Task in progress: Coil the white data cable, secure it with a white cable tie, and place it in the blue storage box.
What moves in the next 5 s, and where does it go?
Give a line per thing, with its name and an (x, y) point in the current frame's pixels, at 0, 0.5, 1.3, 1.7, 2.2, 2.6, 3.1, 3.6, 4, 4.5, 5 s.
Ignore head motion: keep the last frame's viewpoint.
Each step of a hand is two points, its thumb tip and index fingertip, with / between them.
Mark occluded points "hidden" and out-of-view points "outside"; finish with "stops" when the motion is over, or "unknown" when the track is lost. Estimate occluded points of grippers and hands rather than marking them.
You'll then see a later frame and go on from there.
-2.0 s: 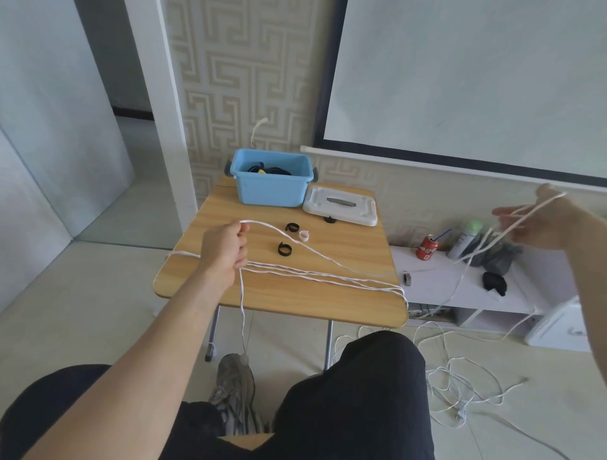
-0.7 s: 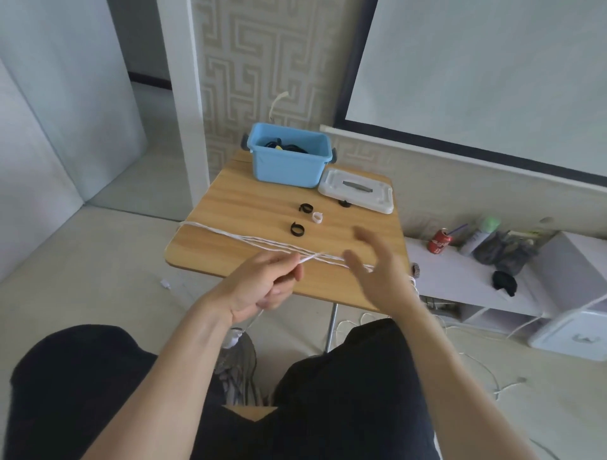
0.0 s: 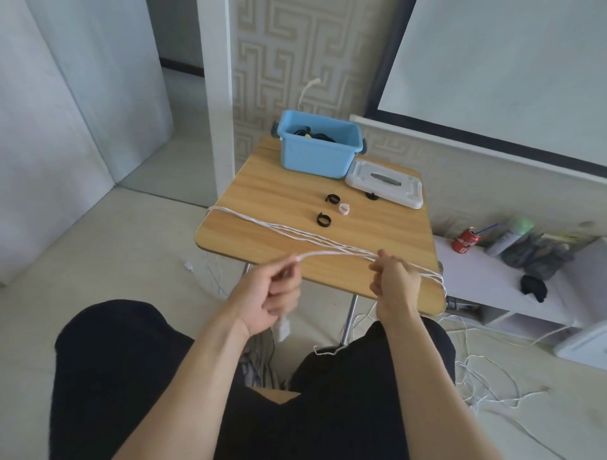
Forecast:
white data cable: (327, 253) (280, 292) (289, 281) (334, 283) (366, 279) (372, 267) (362, 241) (379, 237) (347, 277) (337, 280) (274, 291)
left hand: (297, 253)/(301, 274) (233, 226)/(250, 229) (286, 275)/(299, 287) (312, 290)/(295, 299) (312, 283)/(299, 300) (304, 267)/(302, 293) (307, 263)/(310, 286) (318, 258)/(324, 283) (326, 261)/(325, 291) (318, 266)/(319, 281) (253, 241)/(266, 249)
right hand: (375, 269)/(375, 255) (307, 324)/(304, 341) (309, 302)/(302, 300) (382, 269)/(386, 284) (450, 250)/(452, 260) (464, 250)/(463, 285) (423, 258)/(418, 275) (454, 283)/(451, 298) (378, 267)/(380, 250) (348, 264)/(346, 263) (297, 350)/(296, 357)

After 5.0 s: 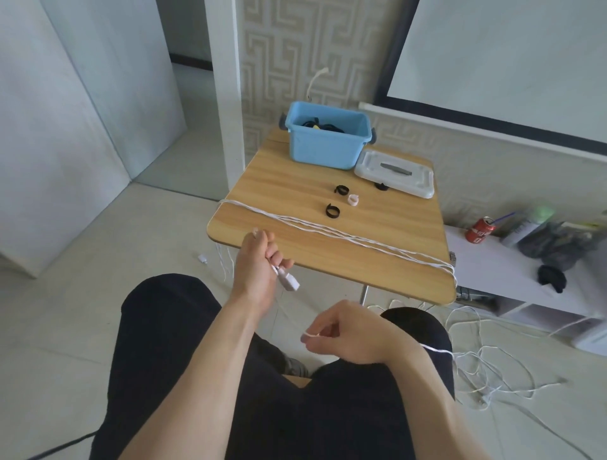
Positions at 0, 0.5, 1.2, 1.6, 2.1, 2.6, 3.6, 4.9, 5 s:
white data cable: (283, 280) (321, 292) (288, 293) (321, 313) (301, 293) (298, 297) (332, 288) (297, 268) (283, 274)
left hand: (262, 232)/(275, 239) (318, 277)/(325, 296) (279, 241)/(286, 251) (340, 295)/(352, 302) (297, 269)/(305, 268) (307, 281)/(314, 281) (318, 271)/(323, 278) (273, 246)/(283, 253) (260, 247)/(275, 245)
right hand: (305, 337)/(304, 344) (337, 263)/(346, 270) (316, 334)/(311, 344) (328, 276)/(334, 285) (342, 279)/(348, 293) (318, 315)/(325, 319) (349, 265)/(343, 288) (339, 290)/(328, 295) (332, 308)/(326, 314)

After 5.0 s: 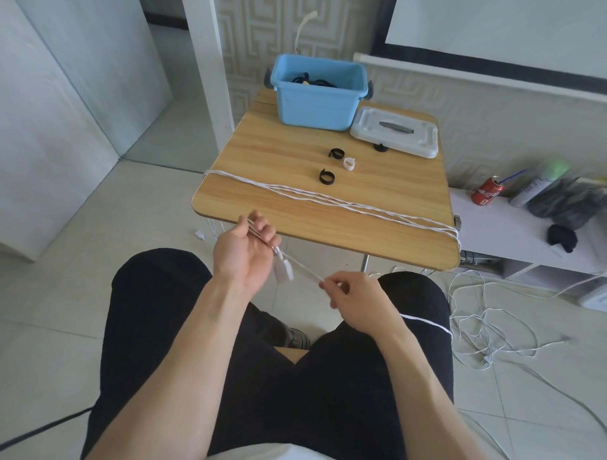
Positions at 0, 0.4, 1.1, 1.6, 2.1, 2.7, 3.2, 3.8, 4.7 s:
white data cable: (271, 247) (277, 263) (303, 281) (294, 242) (252, 242) (326, 277) (327, 261) (277, 252) (311, 290)
left hand: (245, 219)/(260, 216) (278, 233)/(287, 241) (312, 262)/(316, 276) (269, 217)/(282, 228) (269, 219)/(269, 229) (332, 248)/(345, 282) (305, 229)/(292, 244) (263, 226)/(269, 226) (321, 275)/(327, 290)
right hand: (326, 279)/(320, 286) (298, 300)/(295, 314) (333, 258)/(334, 260) (328, 270)/(323, 285) (314, 312)/(317, 327) (358, 236)/(357, 248) (341, 249)/(356, 286) (322, 304)/(315, 318) (334, 261)/(341, 264)

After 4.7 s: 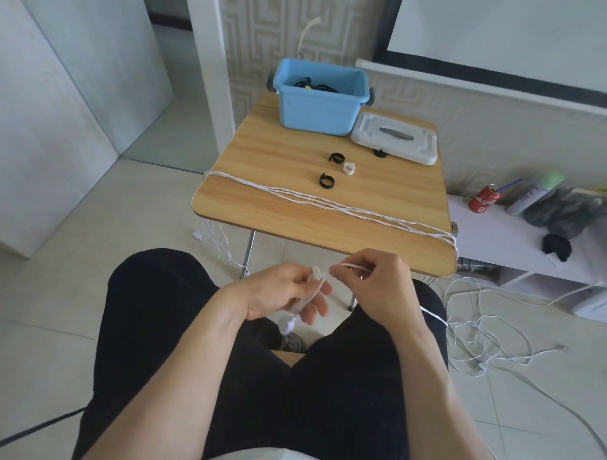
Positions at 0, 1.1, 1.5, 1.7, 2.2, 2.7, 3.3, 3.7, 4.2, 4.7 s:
white data cable: (309, 294) (263, 248) (295, 285) (314, 284) (328, 286) (266, 243) (309, 300) (310, 281) (259, 243) (303, 285)
left hand: (320, 279)/(325, 294) (246, 219)/(248, 231) (311, 268)/(315, 276) (323, 263)/(332, 280) (323, 254)/(326, 279) (254, 217)/(260, 214) (322, 262)/(306, 295) (303, 233)/(282, 262) (252, 209)/(251, 223) (317, 263)/(320, 283)
right hand: (333, 265)/(340, 269) (312, 337)/(323, 359) (334, 266)/(333, 267) (342, 259)/(341, 259) (339, 249)/(345, 264) (311, 292)/(308, 302) (337, 267)/(348, 278) (346, 253)/(347, 280) (312, 307)/(319, 332) (335, 269)/(344, 273)

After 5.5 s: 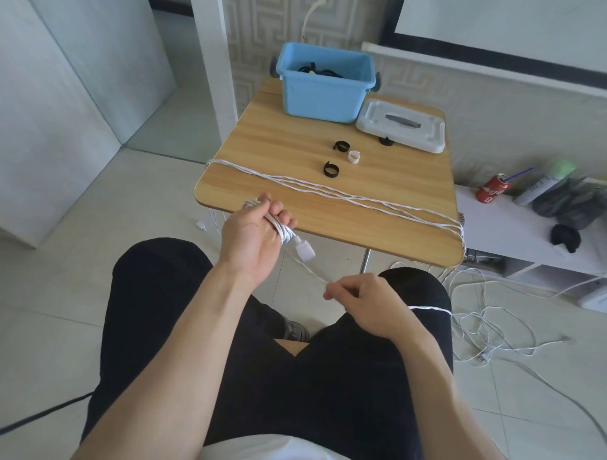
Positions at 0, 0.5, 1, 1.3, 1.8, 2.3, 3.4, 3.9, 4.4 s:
white data cable: (276, 226) (312, 281) (311, 247) (272, 232) (308, 284) (297, 287) (317, 287) (266, 232) (300, 293)
left hand: (270, 202)/(271, 202) (333, 275)/(322, 288) (290, 207)/(289, 234) (255, 202)/(259, 213) (331, 251)/(316, 292) (304, 250)/(286, 272) (323, 246)/(308, 281) (240, 200)/(256, 212) (327, 259)/(317, 290)
right hand: (330, 281)/(324, 297) (320, 271)/(326, 284) (362, 236)/(353, 272) (324, 282)/(322, 297) (323, 274)/(333, 280) (328, 263)/(330, 288) (341, 261)/(344, 264) (340, 283)/(336, 297) (325, 278)/(330, 278)

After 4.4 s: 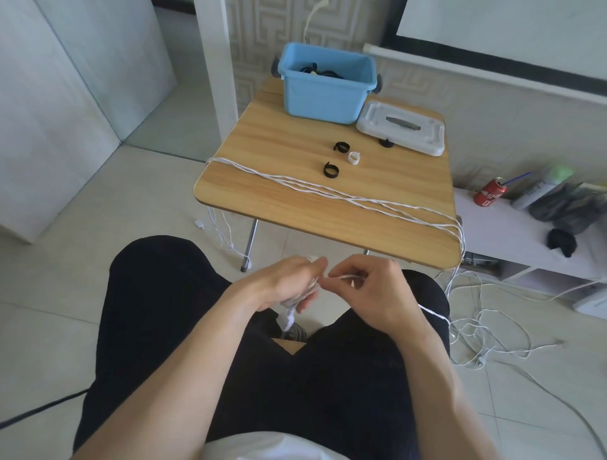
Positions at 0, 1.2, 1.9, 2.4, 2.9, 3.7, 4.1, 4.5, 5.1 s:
white data cable: (299, 292) (284, 240) (314, 260) (321, 277) (289, 239) (299, 241) (261, 232) (270, 223) (307, 251)
left hand: (326, 259)/(316, 290) (290, 216)/(288, 222) (330, 251)/(322, 279) (323, 240)/(314, 277) (271, 202)/(281, 235) (270, 201)/(279, 229) (247, 209)/(256, 215) (281, 214)/(288, 237) (293, 210)/(290, 242)
right hand: (323, 277)/(329, 278) (325, 291)/(323, 302) (337, 291)/(334, 300) (374, 270)/(385, 278) (439, 289)/(441, 298) (341, 246)/(333, 259) (309, 289)/(304, 292) (302, 281)/(298, 289) (344, 240)/(338, 258)

